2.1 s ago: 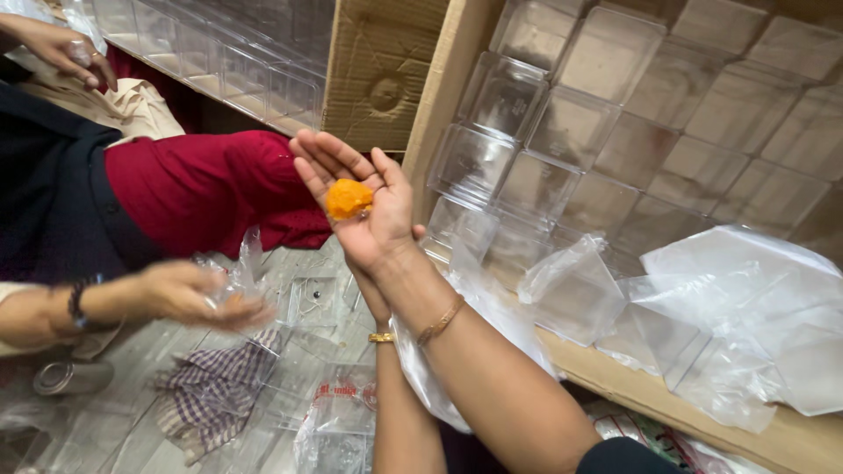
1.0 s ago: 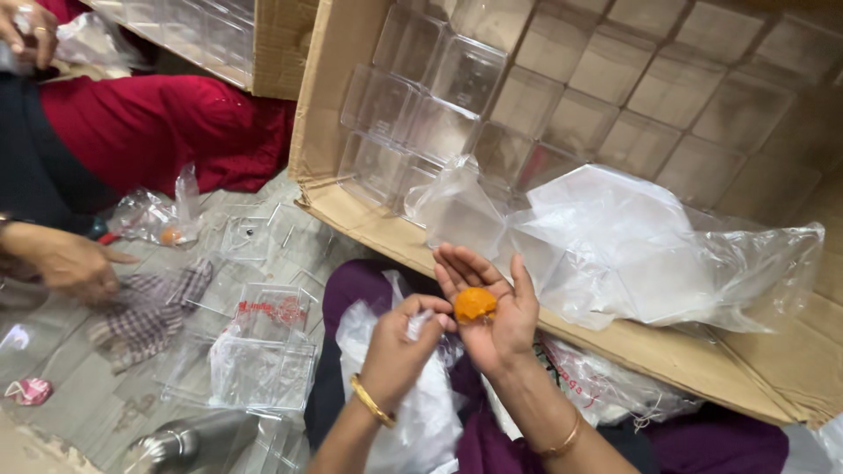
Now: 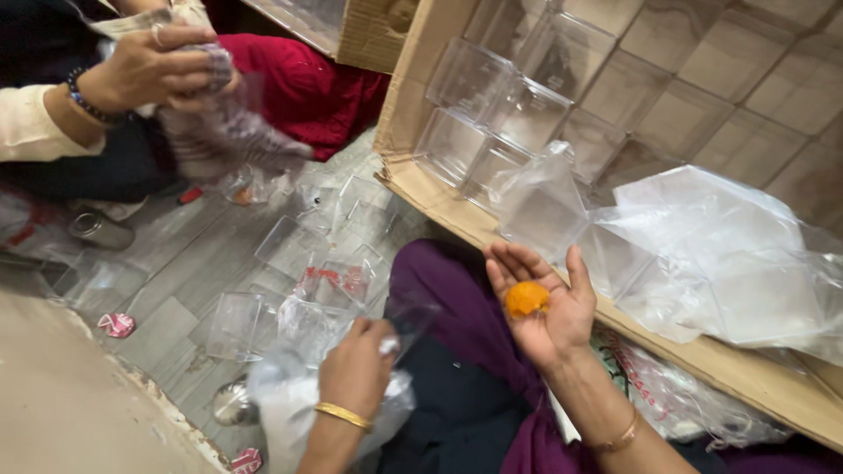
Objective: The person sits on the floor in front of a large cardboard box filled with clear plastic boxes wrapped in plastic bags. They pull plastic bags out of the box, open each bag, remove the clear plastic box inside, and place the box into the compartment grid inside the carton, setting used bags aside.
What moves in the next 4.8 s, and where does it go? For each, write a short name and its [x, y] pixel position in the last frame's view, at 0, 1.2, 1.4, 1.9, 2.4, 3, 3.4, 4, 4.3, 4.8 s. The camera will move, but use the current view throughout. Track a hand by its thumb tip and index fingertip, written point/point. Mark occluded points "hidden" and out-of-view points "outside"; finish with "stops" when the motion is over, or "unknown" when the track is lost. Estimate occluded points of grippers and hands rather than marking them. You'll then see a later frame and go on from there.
orange sweet: [527, 299] [444, 341] [443, 341] [368, 335] [150, 385] [226, 394] stops
clear plastic lid: [406, 329] [464, 311] [460, 310] [404, 318] [158, 373] [235, 409] stops
bunch of thin plastic bags: [314, 402] [345, 363] [339, 371] [305, 404] [202, 441] [285, 453] [247, 435] [442, 281] [446, 246] [433, 243]
left hand: [393, 358]/[390, 339] [435, 353]/[421, 311] [434, 348]/[420, 307] [353, 351]/[330, 306] [98, 408]/[106, 383] [210, 414]/[211, 415] [255, 332]/[271, 329] [486, 179]/[481, 177] [450, 155]/[432, 140] [470, 171]/[440, 145]
right hand: [578, 246]/[515, 250] [444, 310]/[436, 314] [450, 321]/[440, 318] [502, 277]/[484, 275] [442, 304]/[429, 303] [432, 319]/[419, 317] [444, 293]/[429, 295] [515, 212]/[507, 193] [519, 218]/[513, 203] [471, 80]/[498, 47]

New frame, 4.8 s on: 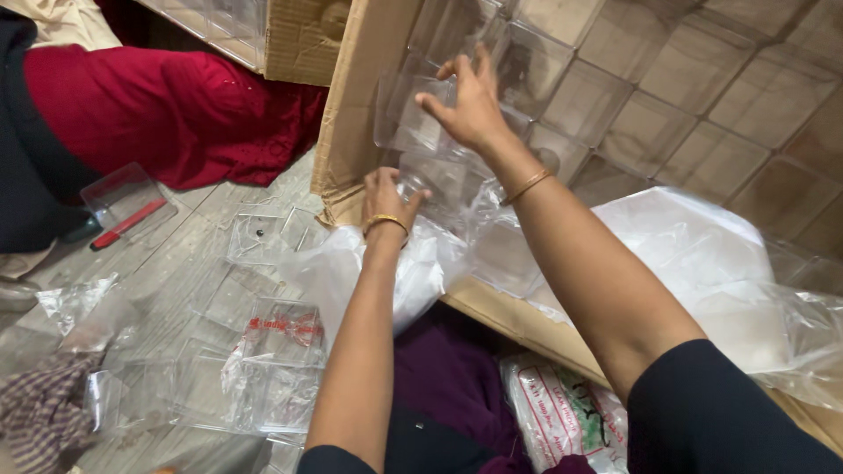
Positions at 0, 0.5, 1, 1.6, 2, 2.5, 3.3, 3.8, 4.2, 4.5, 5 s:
bunch of thin plastic bags: [389, 274] [380, 275] [393, 282] [417, 307] [445, 327] [456, 335] [410, 326] [361, 285] [391, 323] [373, 394] [374, 259]
clear plastic box: [415, 112] [421, 129] [452, 207] [450, 213] [450, 213] [450, 213] [450, 213] [450, 213] [469, 228] [425, 292] [521, 363]
thin clear plastic bag: hidden hidden hidden hidden hidden hidden [483, 300] [439, 267] [444, 269] [414, 317] [482, 304]
left hand: [424, 193]/[389, 165] [444, 220]/[415, 179] [382, 174]/[388, 173] [427, 180]/[449, 191] [480, 223]/[493, 222] [497, 229]/[490, 230] [425, 253]/[410, 262] [408, 186]/[389, 180] [414, 200]/[412, 206] [373, 259]/[380, 264] [504, 155]/[479, 171]
right hand: [417, 97]/[444, 59] [436, 137]/[451, 97] [469, 230]/[476, 197] [469, 258]/[466, 251] [516, 252]/[509, 245] [526, 246]/[514, 238] [557, 257]/[553, 248] [494, 216]/[491, 197] [510, 211]/[504, 208] [461, 247]/[452, 250] [599, 226]/[497, 227]

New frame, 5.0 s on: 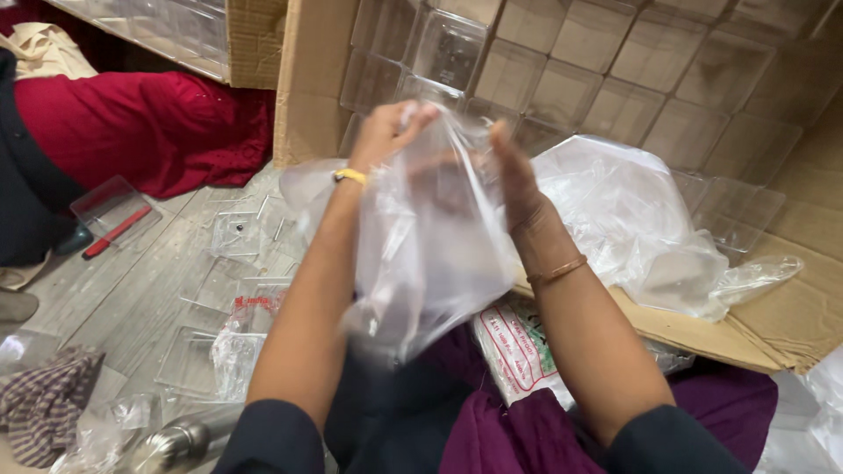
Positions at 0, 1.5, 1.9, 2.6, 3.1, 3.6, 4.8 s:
bunch of thin plastic bags: [336, 217] [530, 188] [574, 182] [563, 168] [524, 107] [550, 108] [520, 123]
clear plastic box: hidden outside outside outside [674, 7] [681, 6] [658, 105]
thin clear plastic bag: hidden hidden hidden [660, 146] [654, 153] [645, 104] [646, 139]
left hand: [432, 113]/[418, 133] [567, 57]/[574, 105] [626, 91]/[627, 96] [628, 66]/[598, 72] [627, 32]/[626, 30] [636, 24]/[642, 8] [624, 60]/[609, 80]
right hand: [495, 140]/[424, 160] [582, 143]/[579, 140] [657, 126]/[638, 121] [805, 84]/[795, 60] [699, 65]/outside [708, 41]/outside [697, 85]/[679, 78]

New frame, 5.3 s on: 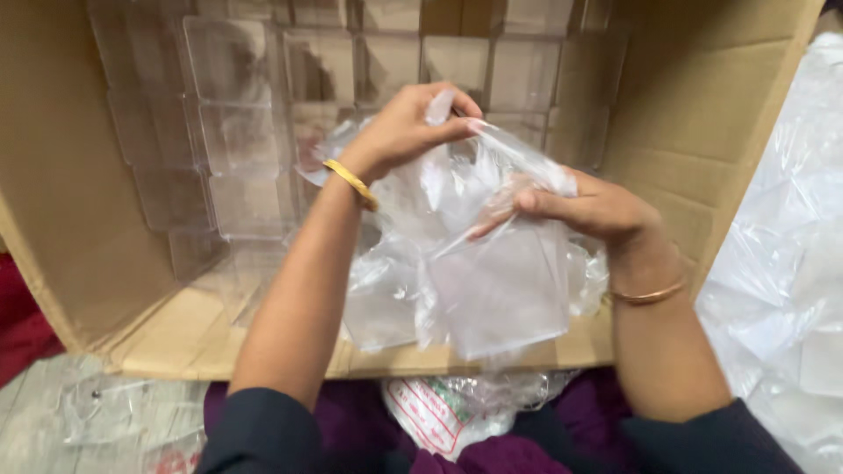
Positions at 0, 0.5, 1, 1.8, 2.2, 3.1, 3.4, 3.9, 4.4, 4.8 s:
bunch of thin plastic bags: [382, 184] [427, 185] [432, 187] [461, 185] [416, 170] [349, 206] [373, 224] [365, 224] [385, 247] [416, 218]
clear plastic box: [537, 16] [537, 16] [537, 16] [537, 16] [532, 7] [493, 85] [476, 132] [470, 159] [459, 202] [466, 194]
left hand: [480, 123]/[474, 120] [430, 57]/[477, 90] [421, 96]/[452, 116] [421, 81]/[419, 116] [382, 96]/[391, 123] [405, 133]/[395, 112] [442, 155]/[428, 164] [457, 190]/[437, 158] [408, 194]/[419, 194] [427, 138]/[433, 141]
right hand: [522, 208]/[494, 220] [501, 172]/[505, 106] [496, 152]/[496, 146] [577, 151]/[551, 168] [507, 60]/outside [516, 110]/[552, 31] [503, 157]/[505, 121] [517, 161]/[520, 122] [476, 195]/[499, 151] [466, 221]/[464, 220]

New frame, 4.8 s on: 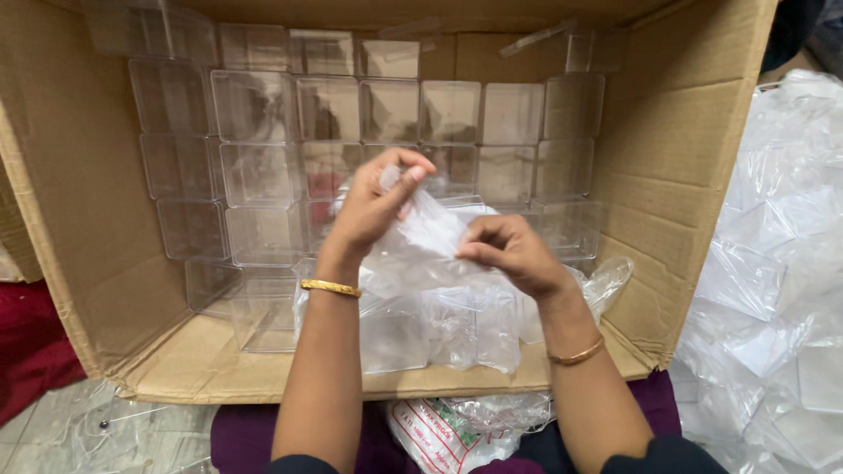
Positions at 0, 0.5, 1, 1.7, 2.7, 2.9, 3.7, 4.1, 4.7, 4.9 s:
bunch of thin plastic bags: [415, 244] [400, 266] [341, 261] [350, 255] [192, 366] [245, 344] [275, 345] [275, 345] [280, 347] [276, 339]
clear plastic box: [461, 221] [457, 232] [454, 239] [470, 224] [592, 245] [592, 237] [589, 238] [591, 251] stops
clear plastic box: [390, 58] [390, 58] [390, 58] [390, 58] [390, 58] [390, 58] [390, 58] [390, 58] [388, 58] [383, 106]
thin clear plastic bag: hidden [464, 260] [456, 270] [489, 266] [585, 235] [584, 226] [570, 209] [575, 220] stops
left hand: [424, 171]/[429, 174] [418, 204]/[410, 213] [420, 216]/[417, 205] [426, 182]/[424, 176] [216, 289]/[235, 284] [292, 261]/[302, 258] [342, 294]/[351, 292] [345, 297]/[351, 293] [345, 297]/[350, 288] [320, 274]/[322, 256]
right hand: [462, 245]/[460, 245] [558, 215]/[539, 226] [499, 215]/[488, 202] [518, 195]/[492, 186] [572, 175]/[573, 195] [577, 163]/[583, 192] [511, 240]/[517, 205] [427, 143]/[430, 98] [409, 93]/[410, 21] [403, 145]/[413, 83]

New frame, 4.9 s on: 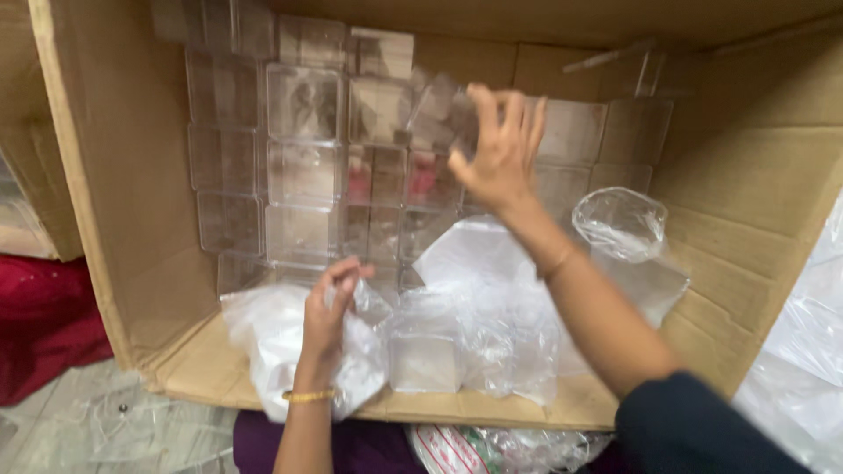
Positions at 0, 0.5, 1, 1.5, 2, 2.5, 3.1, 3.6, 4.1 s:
bunch of thin plastic bags: [303, 345] [305, 337] [334, 338] [338, 341] [337, 351] [336, 350] [396, 308] [422, 300] [408, 325]
clear plastic box: [444, 116] [359, 268] [407, 281] [402, 281] [408, 292] [407, 291] [488, 259] stops
left hand: [354, 282]/[355, 262] [331, 248]/[321, 213] [368, 250]/[386, 230] [349, 236]/[401, 251] [368, 241]/[413, 254] [373, 239]/[412, 252] [407, 195]/[434, 211] [457, 211]/[463, 201] [458, 204]/[460, 216]
right hand: [454, 156]/[475, 92] [367, 302]/[373, 240] [410, 328]/[426, 243] [431, 339]/[446, 226] [430, 347]/[434, 240] [423, 348]/[433, 237] [490, 275]/[488, 241] [491, 235]/[488, 233] [529, 226]/[514, 245]

